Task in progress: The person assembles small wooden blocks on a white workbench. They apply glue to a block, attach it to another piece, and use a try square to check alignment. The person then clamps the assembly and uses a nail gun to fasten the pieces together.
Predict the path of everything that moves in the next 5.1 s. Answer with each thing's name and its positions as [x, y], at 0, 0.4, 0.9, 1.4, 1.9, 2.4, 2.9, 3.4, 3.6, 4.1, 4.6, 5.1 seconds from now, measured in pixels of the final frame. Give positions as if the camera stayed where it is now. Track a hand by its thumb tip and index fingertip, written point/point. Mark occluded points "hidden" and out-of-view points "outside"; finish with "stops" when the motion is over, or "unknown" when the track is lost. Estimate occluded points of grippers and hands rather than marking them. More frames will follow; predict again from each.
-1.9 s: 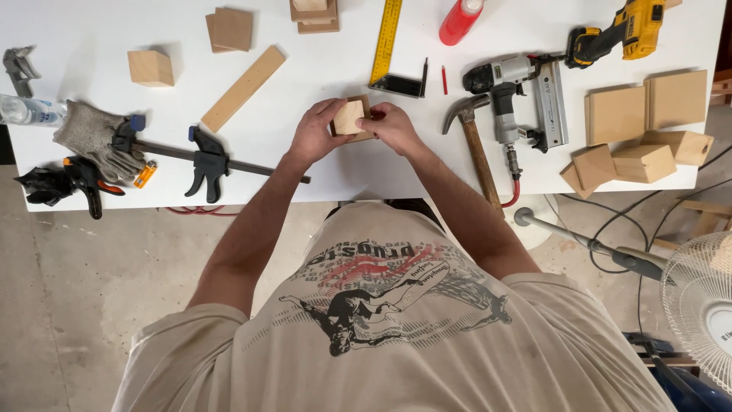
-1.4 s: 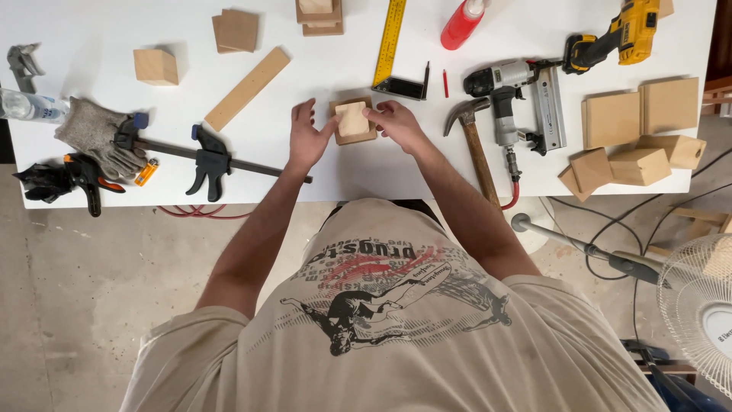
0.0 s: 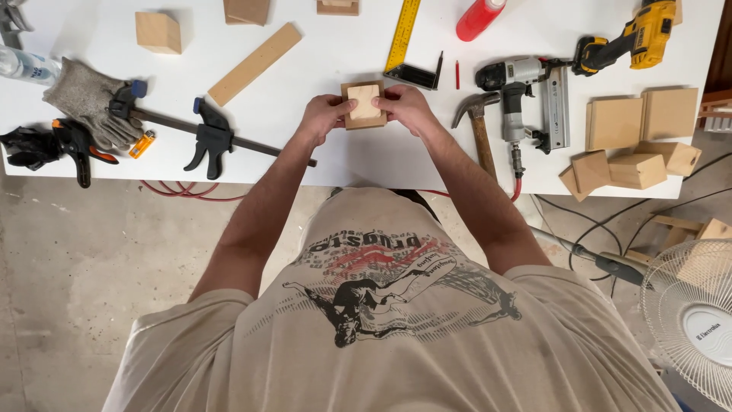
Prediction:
stacked wooden block assembly: [364, 104] [364, 104] [364, 105] [363, 104] [363, 106] [360, 106] [361, 102] [363, 103] [363, 99] [365, 85] [364, 100] [361, 123]
left hand: [359, 101]/[347, 102] [359, 100]/[347, 101] [358, 101]/[346, 101] [359, 101]/[347, 101] [361, 102]/[346, 103] [360, 108]/[347, 105] [358, 103]/[343, 96] [344, 110]/[344, 90] [344, 101]/[341, 84] [341, 73]/[342, 73] [342, 76]/[343, 86] [359, 121]/[343, 117]
right hand: [368, 101]/[379, 94] [369, 101]/[380, 94] [370, 101]/[380, 95] [368, 100]/[379, 94] [377, 82]/[390, 79] [330, 68]/[353, 83] [349, 47]/[353, 58] [383, 102]/[385, 82] [380, 91]/[383, 76] [384, 70]/[383, 71] [381, 70]/[381, 80] [370, 119]/[381, 117]

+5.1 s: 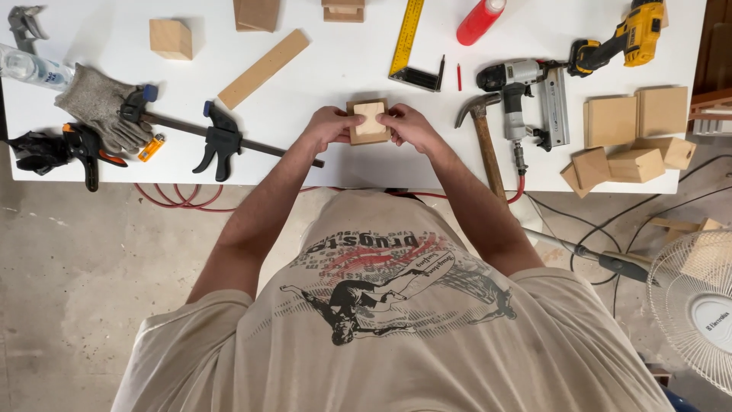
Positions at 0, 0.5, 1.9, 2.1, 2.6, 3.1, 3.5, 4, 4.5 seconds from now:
left hand: [368, 119]/[350, 117] [367, 118]/[348, 115] [368, 118]/[350, 116] [368, 118]/[350, 115] [360, 137]/[359, 103] [362, 137]/[360, 101] [361, 138]/[361, 102] [362, 109]/[352, 113] [361, 101]/[350, 116]
right hand: [378, 117]/[387, 116] [371, 120]/[384, 119] [373, 122]/[386, 119] [374, 123]/[386, 118] [379, 136]/[374, 101] [378, 136]/[373, 102] [380, 136]/[374, 100] [379, 104]/[383, 107] [379, 102]/[387, 115]

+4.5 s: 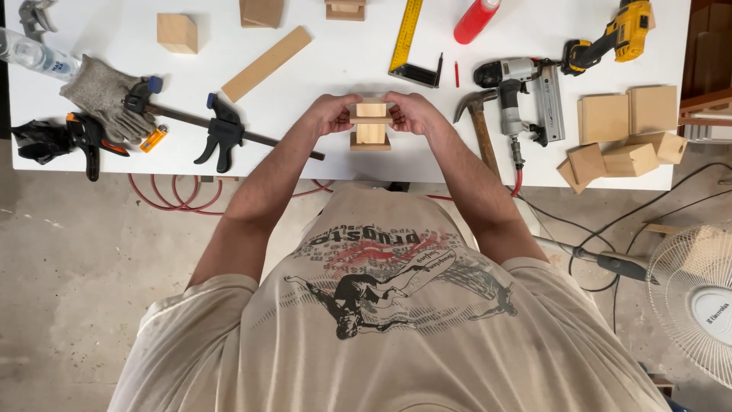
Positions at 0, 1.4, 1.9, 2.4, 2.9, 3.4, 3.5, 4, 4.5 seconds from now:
stacked wooden block assembly: [371, 122] [363, 116] [364, 114] [364, 109] [363, 108] [363, 116] [363, 116] [361, 113] [359, 108]
left hand: [363, 94]/[352, 111] [359, 105]/[347, 105] [353, 86]/[348, 102] [353, 82]/[345, 99] [353, 82]/[346, 100] [359, 111]/[341, 102] stops
right hand: [381, 96]/[388, 110] [370, 106]/[378, 110] [369, 86]/[378, 104] [369, 80]/[379, 101] [369, 80]/[380, 102] [372, 109]/[380, 104] [372, 110]/[382, 108] [392, 99]/[392, 105] [400, 92]/[401, 73]

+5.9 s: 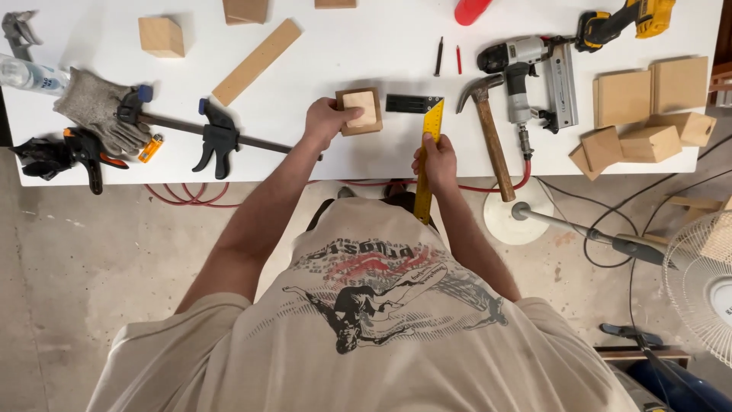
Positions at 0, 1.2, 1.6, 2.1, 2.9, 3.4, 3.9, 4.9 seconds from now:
stacked wooden block assembly: [359, 111] [359, 111] [358, 112] [359, 111] [359, 111] [359, 108] [355, 88] [360, 119]
yellow and black try square: [430, 135] [423, 132] [416, 134] [427, 132] [446, 109] [421, 94] stops
left hand: [363, 112]/[338, 106] [362, 112]/[338, 107] [362, 112]/[339, 107] [363, 111]/[340, 106] [362, 112]/[340, 107] [358, 101]/[336, 94] [345, 56]/[338, 78] [351, 136]/[334, 112]
right hand: [429, 134]/[423, 141] [422, 129]/[414, 135] [415, 135]/[408, 141] [424, 131]/[417, 137] [436, 108]/[437, 113] [414, 100]/[432, 90] [362, 59]/[371, 74] [377, 102]/[375, 89]

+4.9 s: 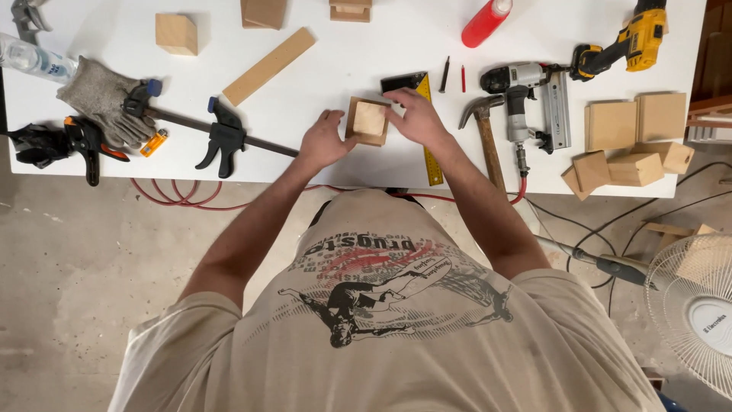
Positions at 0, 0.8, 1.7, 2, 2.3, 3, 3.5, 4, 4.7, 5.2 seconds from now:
stacked wooden block assembly: [367, 121] [367, 117] [368, 116] [368, 117] [369, 117] [367, 126] [362, 121] [362, 119] [382, 115] [386, 120]
left hand: [357, 138]/[341, 113] [354, 127]/[368, 104] [356, 131]/[367, 104] [357, 132]/[366, 104] [359, 132]/[368, 102] [357, 101]/[350, 108] [352, 92]/[345, 106] [343, 87]/[342, 107] [360, 108]/[360, 107] [365, 117]/[364, 115]
right hand: [385, 106]/[384, 94] [378, 133]/[383, 99] [379, 133]/[382, 100] [381, 133]/[382, 101] [380, 135]/[383, 99] [373, 104]/[382, 111] [373, 93]/[377, 113] [378, 91]/[379, 111] [396, 93]/[394, 104] [400, 85]/[394, 103]

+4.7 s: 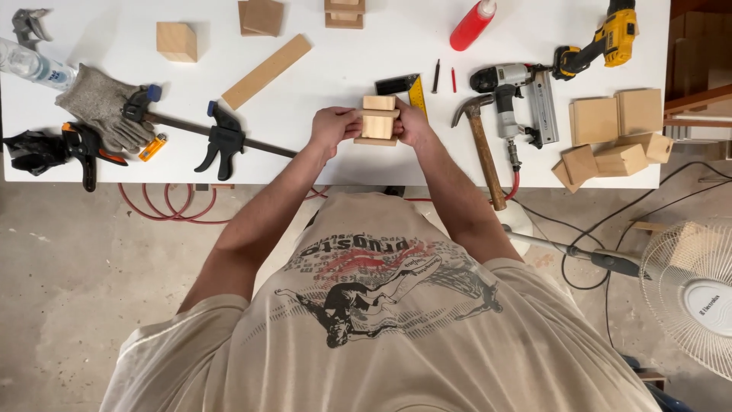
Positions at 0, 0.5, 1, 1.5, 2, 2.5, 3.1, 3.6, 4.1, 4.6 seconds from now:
stacked wooden block assembly: [377, 119] [383, 123] [366, 129] [357, 134] [359, 134] [360, 135] [360, 116] [376, 131] [371, 144] [380, 153]
left hand: [357, 112]/[356, 112] [362, 119]/[361, 119] [359, 122]/[341, 109] [363, 133]/[344, 123] [358, 140]/[352, 138] [362, 142]/[352, 137] [366, 138]/[359, 111] [371, 164]/[384, 157] [366, 173]/[380, 165] [326, 172]/[330, 164]
right hand: [390, 98]/[389, 109] [395, 90]/[389, 107] [392, 119]/[385, 123] [331, 99]/[348, 107] [334, 98]/[351, 111] [333, 104]/[352, 115] [391, 101]/[386, 114] [387, 133]/[386, 125] [383, 141]/[383, 126] [391, 145]/[392, 133]

